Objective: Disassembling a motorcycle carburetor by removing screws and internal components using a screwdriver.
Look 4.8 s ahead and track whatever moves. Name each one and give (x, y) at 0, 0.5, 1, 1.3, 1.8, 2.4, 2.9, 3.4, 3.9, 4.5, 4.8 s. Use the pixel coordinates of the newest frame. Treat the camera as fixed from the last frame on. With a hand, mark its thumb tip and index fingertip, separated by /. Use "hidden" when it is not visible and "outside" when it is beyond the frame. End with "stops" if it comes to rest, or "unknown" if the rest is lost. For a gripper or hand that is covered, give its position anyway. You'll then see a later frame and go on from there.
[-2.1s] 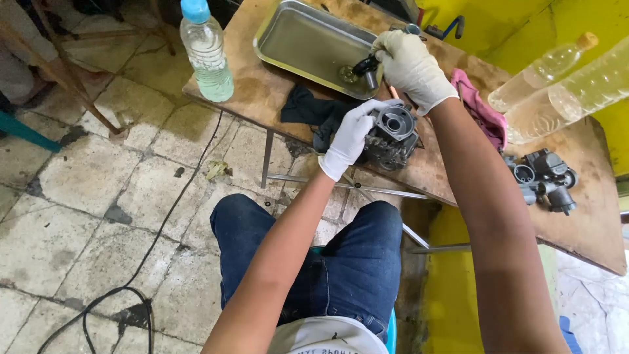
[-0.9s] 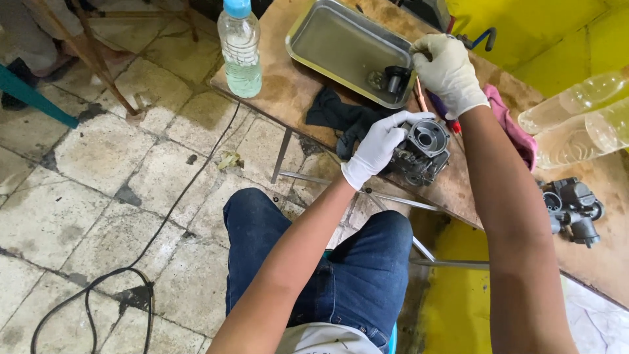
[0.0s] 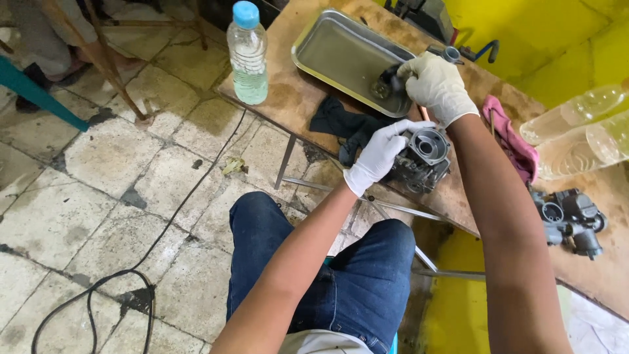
black carburetor slide piston: (391, 76) (381, 63) stops
left hand: (404, 140)/(431, 127) (402, 143)/(429, 128) (404, 141)/(434, 125) (415, 139)/(436, 131) (418, 139)/(439, 133) (416, 128)/(439, 132) (409, 127)/(430, 129) (396, 127)/(414, 112) (405, 125)/(426, 122) (410, 125)/(428, 121) (411, 124)/(429, 121)
right hand: (419, 83)/(399, 78) (408, 71)/(398, 55) (466, 101)/(453, 89) (475, 177)/(466, 155) (413, 195)/(454, 174) (433, 191)/(460, 170) (441, 170)/(459, 152) (427, 160)/(445, 133) (446, 151)/(456, 123) (438, 186)/(464, 137) (434, 184)/(461, 138)

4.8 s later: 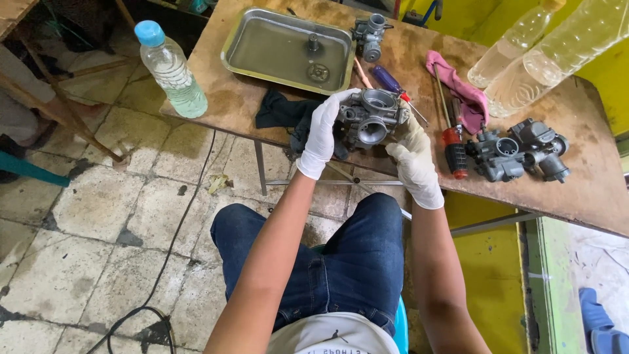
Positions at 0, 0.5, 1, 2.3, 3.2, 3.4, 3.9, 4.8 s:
grey metal carburetor body: (371, 117) (373, 117) (377, 117) (387, 125) stops
left hand: (339, 95)/(358, 88) (339, 97)/(358, 88) (340, 101)/(360, 91) (343, 101)/(366, 93) (346, 101)/(367, 95) (346, 100)/(366, 95) (353, 104)/(368, 96) (363, 111)/(368, 106)
right hand: (385, 148)/(397, 96) (376, 145)/(394, 100) (374, 135)/(395, 99) (385, 142)/(388, 118) (385, 140)/(391, 119) (386, 140)/(390, 122) (387, 142)/(393, 120) (385, 134)/(390, 113)

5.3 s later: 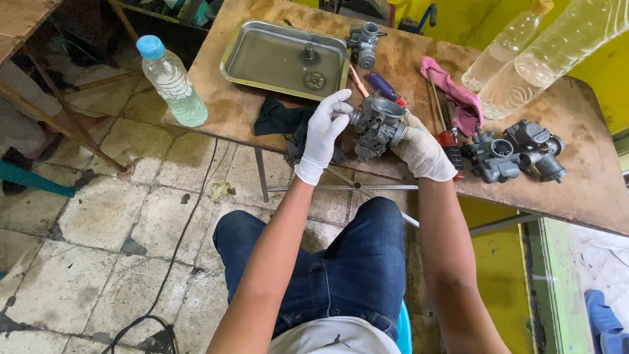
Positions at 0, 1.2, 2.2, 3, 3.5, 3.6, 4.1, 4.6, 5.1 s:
grey metal carburetor body: (378, 126) (355, 133) (355, 131) (361, 130) (365, 125) stops
purple-handled screwdriver: (385, 89) (385, 87) (464, 146) (437, 152) (444, 144) (444, 143) (432, 137) (417, 136) (426, 122)
left hand: (348, 114)/(349, 93) (343, 109)/(343, 108) (348, 105)/(343, 84) (355, 112)/(341, 81) (361, 104)/(352, 92) (362, 105)/(353, 93) (362, 103)/(351, 91) (364, 101)/(355, 92) (367, 101)/(356, 92)
right hand: (378, 129)/(373, 100) (389, 90)/(394, 81) (443, 135)/(458, 131) (409, 138)/(490, 135) (417, 128)/(500, 131) (418, 125)/(502, 129) (405, 124)/(471, 117) (466, 132)/(435, 130) (472, 101)/(441, 113)

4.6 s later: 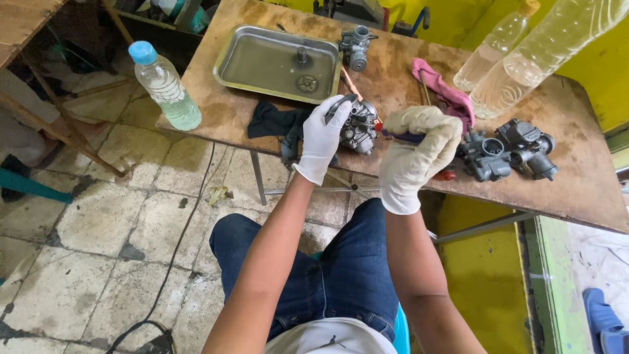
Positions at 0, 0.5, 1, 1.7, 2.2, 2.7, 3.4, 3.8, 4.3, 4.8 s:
purple-handled screwdriver: (403, 135) (411, 121) (406, 126) (405, 122) (407, 122) (402, 127) (397, 126) (400, 120) (421, 93) (432, 71)
right hand: (450, 130)/(421, 129) (454, 99)/(426, 112) (413, 109)/(446, 112) (429, 120)/(447, 98) (427, 126)/(451, 110) (403, 123)/(435, 114) (408, 121)/(426, 113) (411, 117)/(428, 103) (443, 88)/(462, 67) (463, 53)/(476, 39)

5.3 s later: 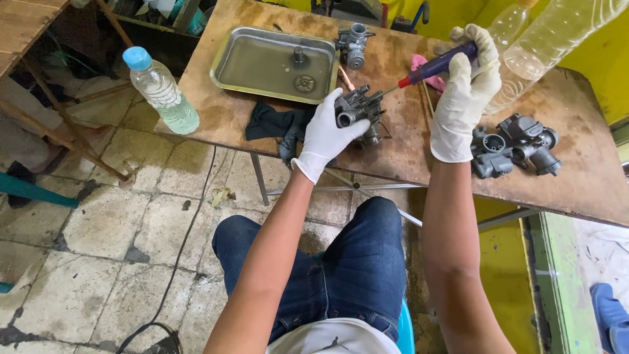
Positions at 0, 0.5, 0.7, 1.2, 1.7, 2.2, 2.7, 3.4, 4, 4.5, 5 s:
purple-handled screwdriver: (430, 68) (430, 62) (431, 59) (429, 60) (428, 55) (431, 56) (431, 59) (455, 55) (442, 98) stops
left hand: (367, 123)/(342, 90) (371, 132)/(344, 105) stops
right hand: (460, 59)/(472, 31) (447, 45)/(476, 32) (453, 47)/(472, 22) (448, 33)/(471, 21) (448, 38)/(469, 16) (461, 38)/(471, 17) (457, 27)/(471, 17) (493, 32)/(500, 16) (381, 109)/(375, 95) (373, 107)/(377, 99) (374, 107)/(370, 93)

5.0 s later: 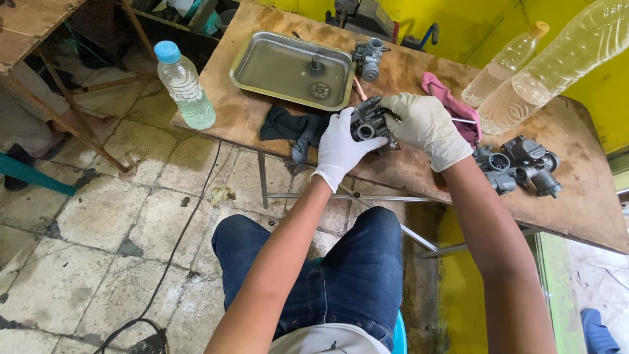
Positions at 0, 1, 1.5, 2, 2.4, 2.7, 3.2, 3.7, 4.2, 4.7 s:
purple-handled screwdriver: (455, 119) (427, 100) (432, 99) (411, 112) (411, 111) (410, 111) (412, 114) (435, 116) (448, 138) (433, 133)
small brass jet: (384, 110) (357, 84) hidden hidden hidden hidden hidden hidden hidden hidden
left hand: (386, 142)/(356, 112) (385, 143)/(356, 111) (385, 142)/(355, 110) (387, 144)/(359, 110) (388, 147)/(359, 102) (377, 132)/(352, 107) (374, 129)/(354, 102) (376, 133)/(355, 103) (369, 133)/(354, 108) (374, 134)/(353, 105)
right hand: (386, 119)/(384, 105) (349, 93)/(348, 83) (416, 96)/(408, 90) (394, 111)/(392, 103) (394, 114)/(395, 106) (393, 113)/(394, 102) (394, 115)/(395, 107) (407, 110)/(405, 114) (498, 128)/(484, 149) (482, 117)/(462, 141)

